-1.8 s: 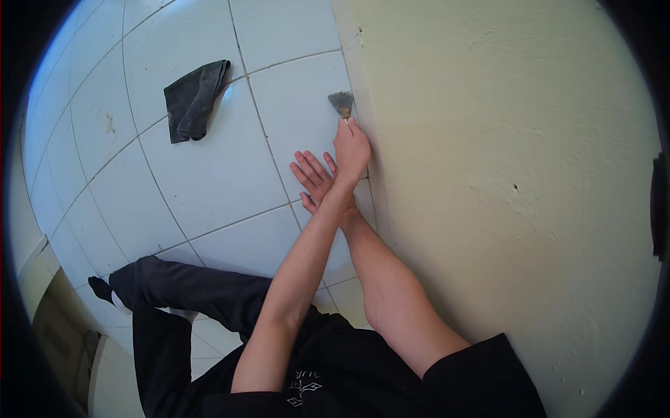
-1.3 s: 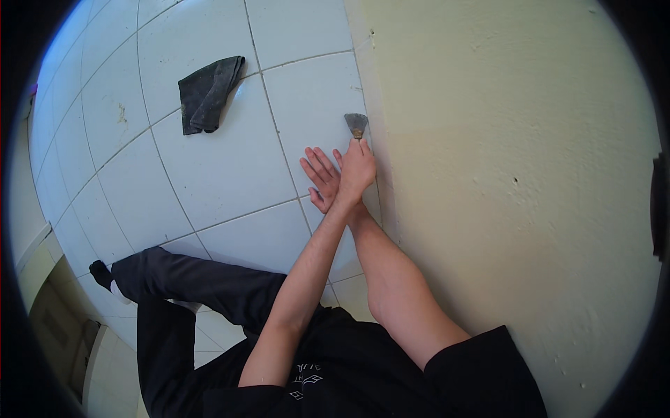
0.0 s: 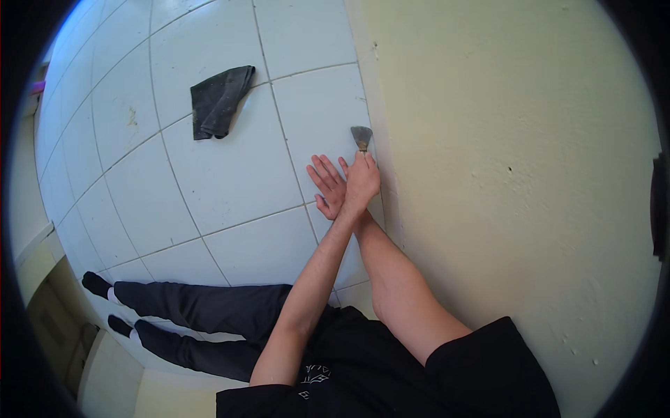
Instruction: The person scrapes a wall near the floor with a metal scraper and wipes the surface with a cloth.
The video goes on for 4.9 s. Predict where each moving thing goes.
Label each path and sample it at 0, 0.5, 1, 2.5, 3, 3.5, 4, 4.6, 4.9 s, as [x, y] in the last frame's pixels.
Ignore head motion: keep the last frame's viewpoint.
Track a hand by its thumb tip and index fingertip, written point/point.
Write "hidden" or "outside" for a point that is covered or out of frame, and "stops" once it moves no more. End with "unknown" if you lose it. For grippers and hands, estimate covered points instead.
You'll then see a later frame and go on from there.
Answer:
metal scraper: [362, 144] [356, 124] [365, 141] [361, 135] [364, 147] [365, 151] [365, 155] [358, 128] [359, 128]
left hand: [365, 154]/[351, 148] [358, 144]/[336, 134] [350, 161]/[325, 152] [364, 147]/[354, 152] [357, 161]/[345, 160] [350, 164]/[336, 162] [361, 166]/[349, 165] [362, 142]/[354, 147] [360, 139]/[351, 145]

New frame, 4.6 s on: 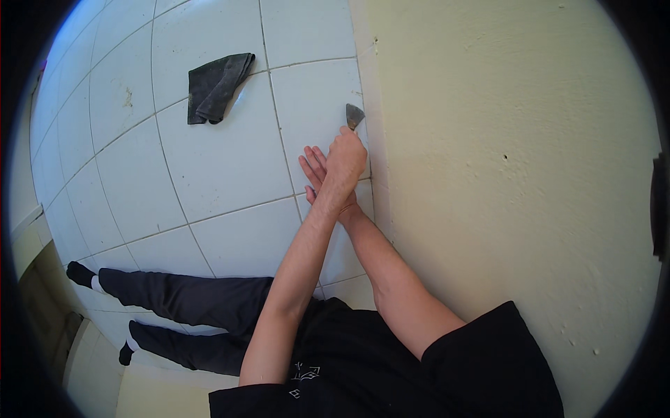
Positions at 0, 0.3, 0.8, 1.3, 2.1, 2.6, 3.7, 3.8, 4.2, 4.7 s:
metal scraper: [352, 123] [352, 123] [352, 119] [348, 99] [341, 103] [344, 84] [343, 95] [342, 103] [339, 110] [351, 125]
left hand: [354, 137]/[346, 142] [353, 134]/[344, 140] [354, 131]/[345, 135] [351, 113]/[344, 117] [347, 111]/[338, 120] [351, 91]/[346, 104] [342, 104]/[336, 114] [340, 113]/[336, 122] [339, 125]/[332, 131] [358, 136]/[356, 144]

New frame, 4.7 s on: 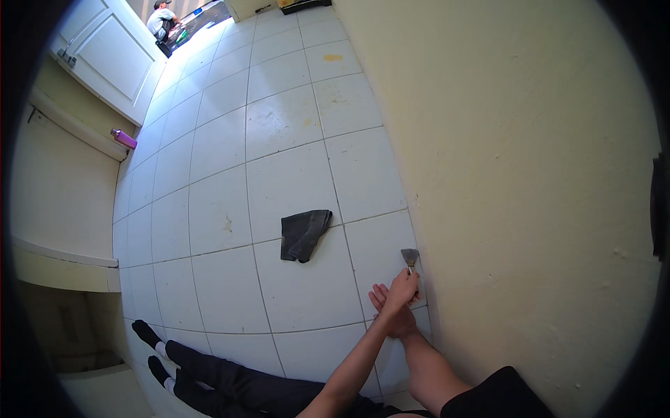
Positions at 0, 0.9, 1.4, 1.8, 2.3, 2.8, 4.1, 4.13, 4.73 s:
metal scraper: [410, 262] [409, 258] [405, 250] [410, 260] [409, 262] [410, 262] [409, 257] [408, 254] [405, 247]
left hand: [416, 272]/[416, 278] [411, 267]/[406, 274] [410, 261]/[404, 267] [414, 268]/[406, 274] [413, 270]/[404, 276] [414, 271]/[405, 277] [412, 264]/[405, 271] [412, 263]/[404, 270] [410, 255]/[404, 263]

